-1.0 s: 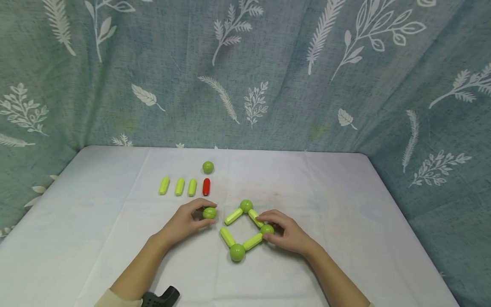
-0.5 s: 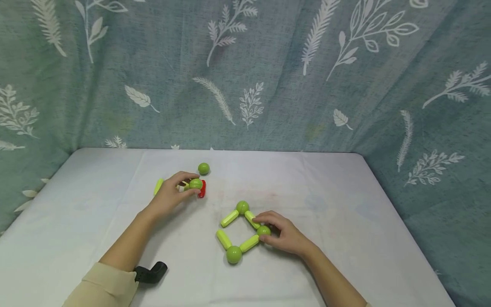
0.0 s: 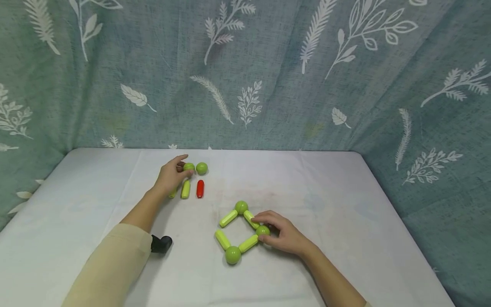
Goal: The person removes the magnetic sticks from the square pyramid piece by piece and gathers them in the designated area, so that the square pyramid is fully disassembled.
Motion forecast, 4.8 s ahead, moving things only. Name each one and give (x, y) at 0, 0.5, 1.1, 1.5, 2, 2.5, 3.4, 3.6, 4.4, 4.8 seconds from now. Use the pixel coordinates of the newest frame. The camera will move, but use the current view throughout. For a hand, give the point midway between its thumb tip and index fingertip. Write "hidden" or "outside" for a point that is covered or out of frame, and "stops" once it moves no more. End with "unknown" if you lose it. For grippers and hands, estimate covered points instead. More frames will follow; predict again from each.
lime magnetic stick: (222, 240) (222, 240) (222, 240) (222, 240) (222, 247) (211, 240) (203, 231) (200, 224) (197, 214) (196, 213)
left hand: (182, 164) (180, 162) (191, 184) (219, 231) (221, 253) (214, 244) (199, 233) (195, 225) (190, 215) (191, 213)

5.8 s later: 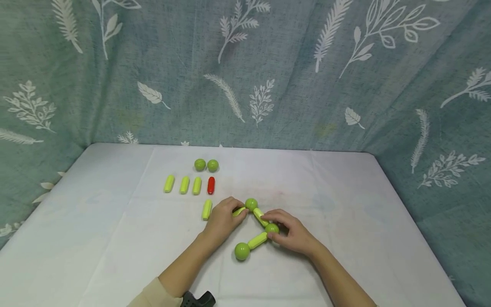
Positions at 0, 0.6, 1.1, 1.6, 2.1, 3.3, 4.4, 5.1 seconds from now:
green magnetic ball: (242, 251) (242, 251) (242, 251) (242, 251) (242, 251) (242, 251) (242, 253) (220, 214)
lime magnetic stick: (239, 211) (228, 207) (205, 204) (189, 208) stops
left hand: (237, 209) (224, 203) (202, 204) (186, 209) (188, 208) (192, 225) (237, 257) (214, 217)

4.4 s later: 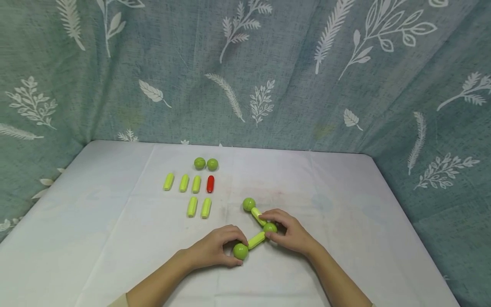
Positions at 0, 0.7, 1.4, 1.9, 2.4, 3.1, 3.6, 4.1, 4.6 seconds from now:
green magnetic ball: (241, 251) (219, 213) (186, 164) stops
left hand: (236, 255) (213, 215) (179, 163) (178, 159) (176, 164) (180, 161) (182, 158) (210, 186) (251, 237)

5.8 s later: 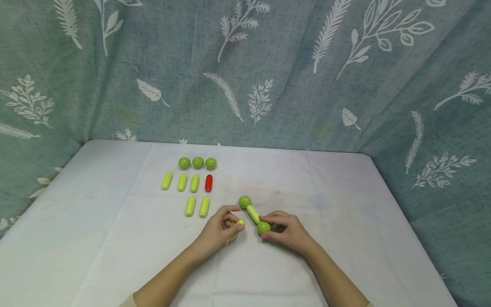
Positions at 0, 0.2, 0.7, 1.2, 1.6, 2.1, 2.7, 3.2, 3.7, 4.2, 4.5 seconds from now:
green magnetic ball: (245, 202) (245, 202) (244, 202) (244, 202) (244, 202) (244, 202) (232, 215) (233, 225) (239, 230) (222, 228) (187, 215)
green magnetic ball: (263, 228) (263, 228) (263, 227) (263, 227) (263, 227) (263, 227) (263, 229) (267, 226) (272, 227) stops
lime magnetic stick: (236, 229) (228, 225) (211, 215) (174, 206) (176, 203) stops
lime magnetic stick: (253, 214) (253, 214) (254, 214) (253, 214) (252, 214) (252, 214) (247, 221) (250, 226) (256, 228) (260, 224) (259, 225)
left hand: (234, 218) (225, 214) (206, 214) (171, 205) (173, 203) (173, 202) (199, 208) (232, 227) (239, 234) (221, 230) (186, 214)

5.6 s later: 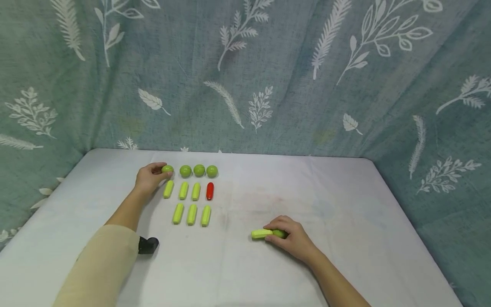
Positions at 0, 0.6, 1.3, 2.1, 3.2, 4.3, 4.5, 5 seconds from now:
left hand: (160, 167) (162, 166) (148, 175) (149, 169) (162, 168) (206, 209) (226, 218) (251, 234)

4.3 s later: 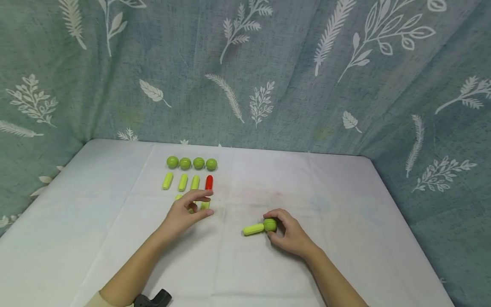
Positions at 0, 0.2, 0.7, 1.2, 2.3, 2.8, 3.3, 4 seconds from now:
green magnetic ball: (270, 225) (269, 225) (268, 227) (271, 223) (247, 188) (231, 174) (225, 166) (226, 165)
lime magnetic stick: (253, 229) (252, 229) (251, 228) (242, 227) (167, 217) (159, 204) stops
left hand: (205, 201) (225, 211) (249, 228) (238, 228) (160, 214) (150, 201) stops
right hand: (258, 226) (257, 226) (256, 227) (258, 222) (236, 188) (220, 173) (215, 166) (218, 164)

